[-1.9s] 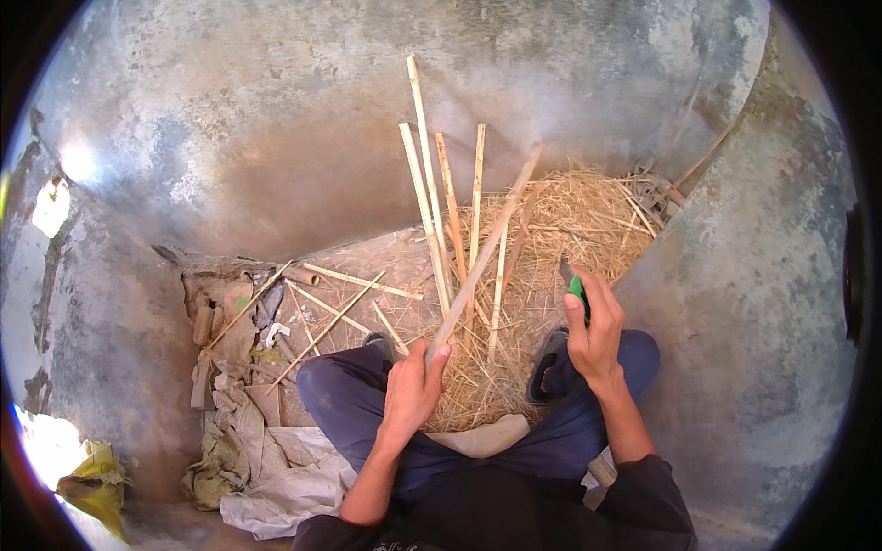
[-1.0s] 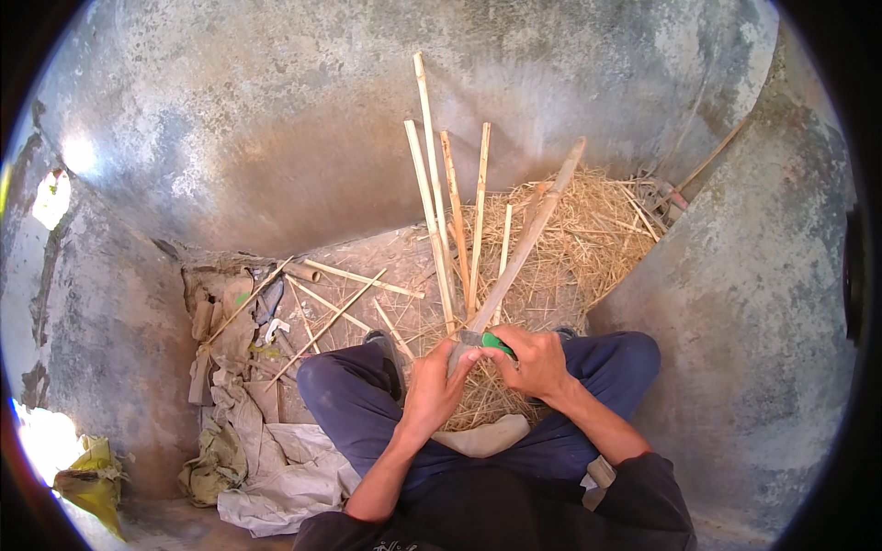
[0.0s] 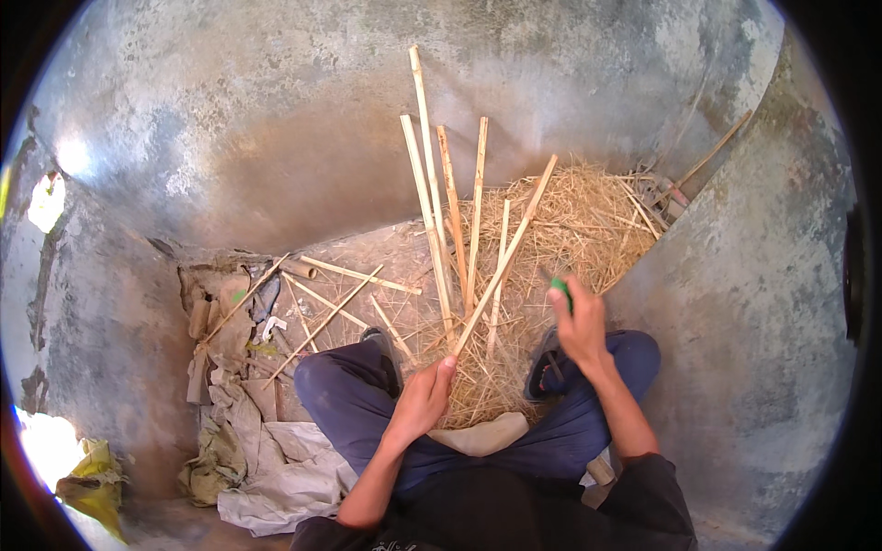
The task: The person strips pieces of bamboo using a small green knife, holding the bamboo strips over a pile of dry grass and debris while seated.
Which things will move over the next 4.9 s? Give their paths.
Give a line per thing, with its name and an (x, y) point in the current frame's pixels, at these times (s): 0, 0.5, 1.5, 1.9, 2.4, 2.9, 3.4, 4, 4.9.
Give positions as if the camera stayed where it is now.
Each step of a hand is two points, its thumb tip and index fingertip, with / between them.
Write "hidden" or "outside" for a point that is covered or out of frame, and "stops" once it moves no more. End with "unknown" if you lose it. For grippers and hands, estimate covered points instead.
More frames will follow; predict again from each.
flat bamboo strip: (493, 282) (503, 279) (494, 287) (487, 308) (495, 280) (501, 281) (487, 317) (480, 329) (469, 315)
small green knife: (560, 289) (487, 348) (507, 308) (544, 275) (492, 346) (492, 336) (538, 283) (554, 252) (552, 246)
left hand: (450, 359)/(449, 386) (478, 356)/(463, 372) (463, 357)/(453, 380) (455, 362)/(453, 395) (465, 351)/(469, 373) (468, 351)/(464, 379) (459, 371)/(452, 400) (456, 377)/(446, 408) (449, 363)/(422, 369)
right hand: (550, 289)/(553, 289) (480, 358)/(489, 345) (510, 308)/(521, 295) (534, 279)/(541, 284) (487, 352)/(495, 344) (489, 343)/(499, 334) (525, 294)/(538, 289) (551, 260)/(551, 268) (540, 245)/(544, 239)

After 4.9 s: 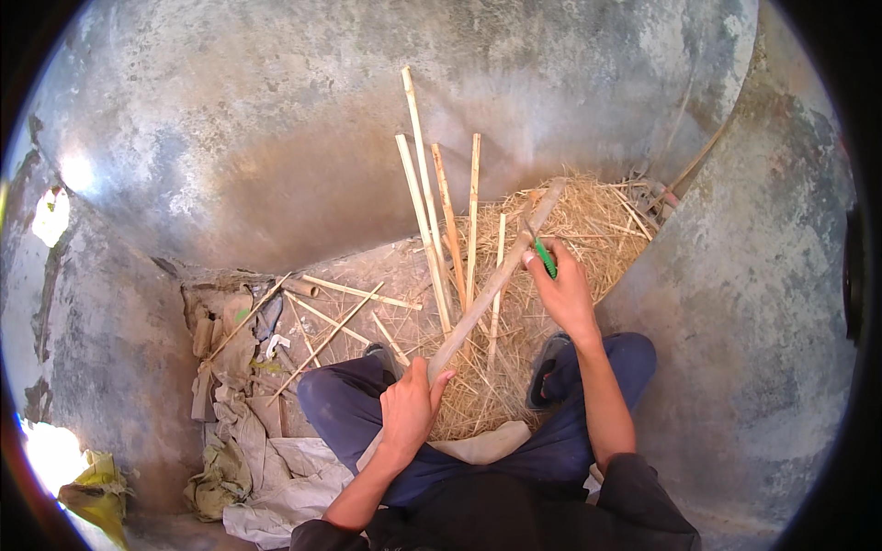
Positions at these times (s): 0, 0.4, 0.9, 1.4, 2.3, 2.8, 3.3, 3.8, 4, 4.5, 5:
flat bamboo strip: (466, 325) (460, 327) (445, 342) (428, 322) (477, 327) (490, 309) (497, 293) (495, 291) (488, 311) (478, 334) (490, 308)
small green knife: (543, 255) (535, 256) (542, 283) (572, 238) (557, 281) (517, 329) (488, 353) (490, 345) (531, 299) (543, 282) (487, 351)
left hand: (448, 372)/(422, 379) (441, 376)/(412, 381) (420, 375)/(392, 377) (389, 369)/(375, 385) (444, 369)/(439, 369) (459, 368)/(453, 380) (470, 364)/(465, 368) (465, 364)/(462, 365) (456, 379)/(450, 384) (452, 389)/(447, 403) (463, 369)/(454, 375)
right hand: (531, 255)/(535, 249) (529, 261)/(531, 249) (536, 292)/(533, 292) (562, 236)/(562, 220) (523, 278)/(518, 280) (509, 339)/(516, 326) (484, 362)/(493, 351) (489, 352)/(498, 339) (525, 307)/(535, 300) (545, 277)/(535, 296) (483, 359)/(492, 348)

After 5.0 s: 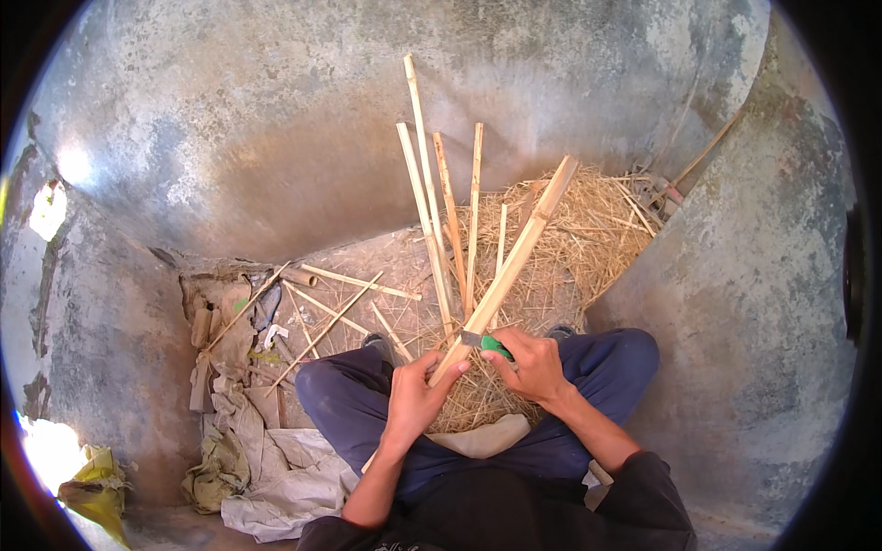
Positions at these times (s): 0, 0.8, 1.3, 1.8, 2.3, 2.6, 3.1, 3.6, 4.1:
flat bamboo strip: (492, 300) (486, 327) (494, 318) (505, 298) (500, 297) (501, 337) (500, 330) (473, 321) (476, 336)
small green knife: (489, 344) (549, 290) (508, 332) (490, 354) (483, 352) (567, 272) (561, 286) (573, 256) (569, 267)
left hand: (464, 362)/(455, 368) (461, 378)/(454, 394) (470, 378)/(454, 377) (476, 369)/(469, 378) (473, 358)/(459, 386) (473, 385)/(457, 408) (462, 383)/(449, 404) (455, 376)/(428, 384) (458, 383)/(427, 382)
right hand: (485, 352)/(494, 341) (541, 299)/(548, 296) (499, 340)/(507, 333) (481, 362)/(490, 351) (483, 361)/(491, 350) (552, 281)/(560, 282) (564, 272)/(548, 294) (560, 255)/(555, 257) (541, 272)/(534, 273)

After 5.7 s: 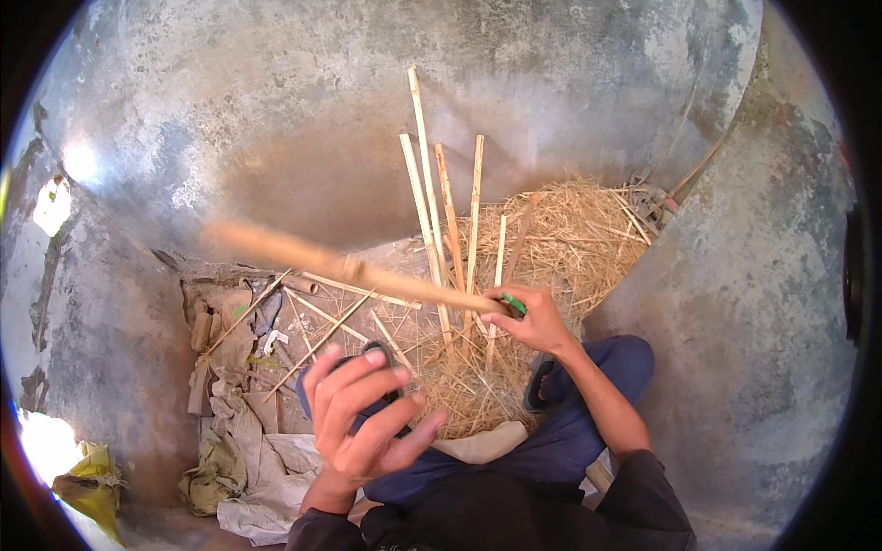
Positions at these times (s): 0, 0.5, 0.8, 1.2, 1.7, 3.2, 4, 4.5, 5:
flat bamboo strip: (365, 275) (518, 199) (504, 231) (535, 259) (519, 266) (502, 288) (500, 278) (510, 277) (500, 292)
small green knife: (513, 303) (507, 290) (540, 286) (555, 278) (544, 300) (531, 287) (525, 319) (490, 346) (521, 297)
left hand: (429, 401)/(406, 384) (460, 333)/(455, 317) (450, 344)/(446, 332) (464, 359)/(458, 346) (472, 358)/(464, 360) (474, 380)/(453, 372) (448, 363)/(457, 389) (472, 366)/(464, 388) (461, 372)/(453, 399)
right hand: (484, 319)/(484, 298) (464, 304)/(461, 283) (509, 292)/(505, 271) (515, 283)/(510, 267) (514, 305)/(523, 287) (525, 291)/(535, 283) (516, 325)/(522, 315) (483, 352)/(494, 339) (514, 307)/(526, 297)

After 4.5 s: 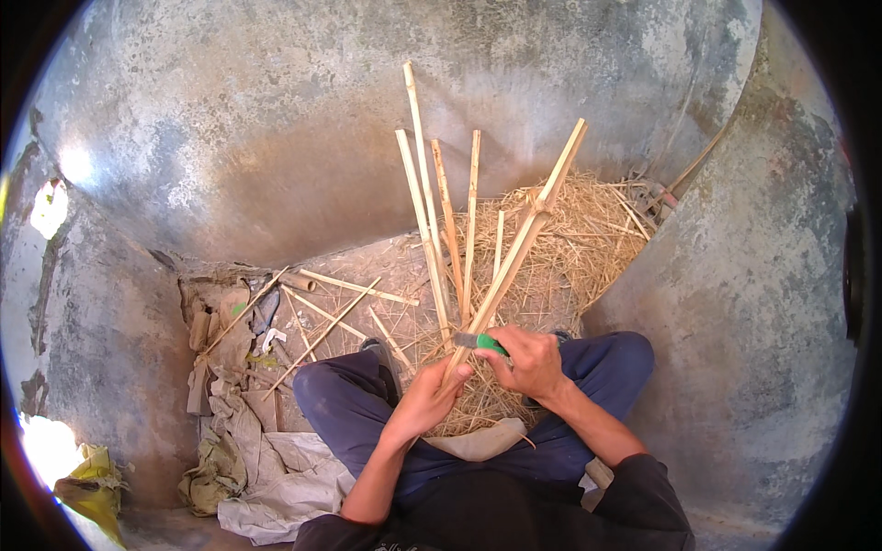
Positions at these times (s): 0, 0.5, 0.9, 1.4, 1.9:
flat bamboo strip: (506, 273) (497, 289) (498, 306) (501, 289) (504, 286)
small green knife: (487, 343) (517, 293) (543, 272) (502, 332) (512, 320)
left hand: (469, 364)/(461, 385) (458, 370)/(450, 397) (459, 382)/(450, 405) (464, 368)/(456, 367) (470, 368)/(455, 362)
right hand: (479, 349)/(491, 336) (511, 303)/(522, 293) (545, 272)/(537, 289) (495, 340)/(504, 330) (502, 328)/(513, 317)

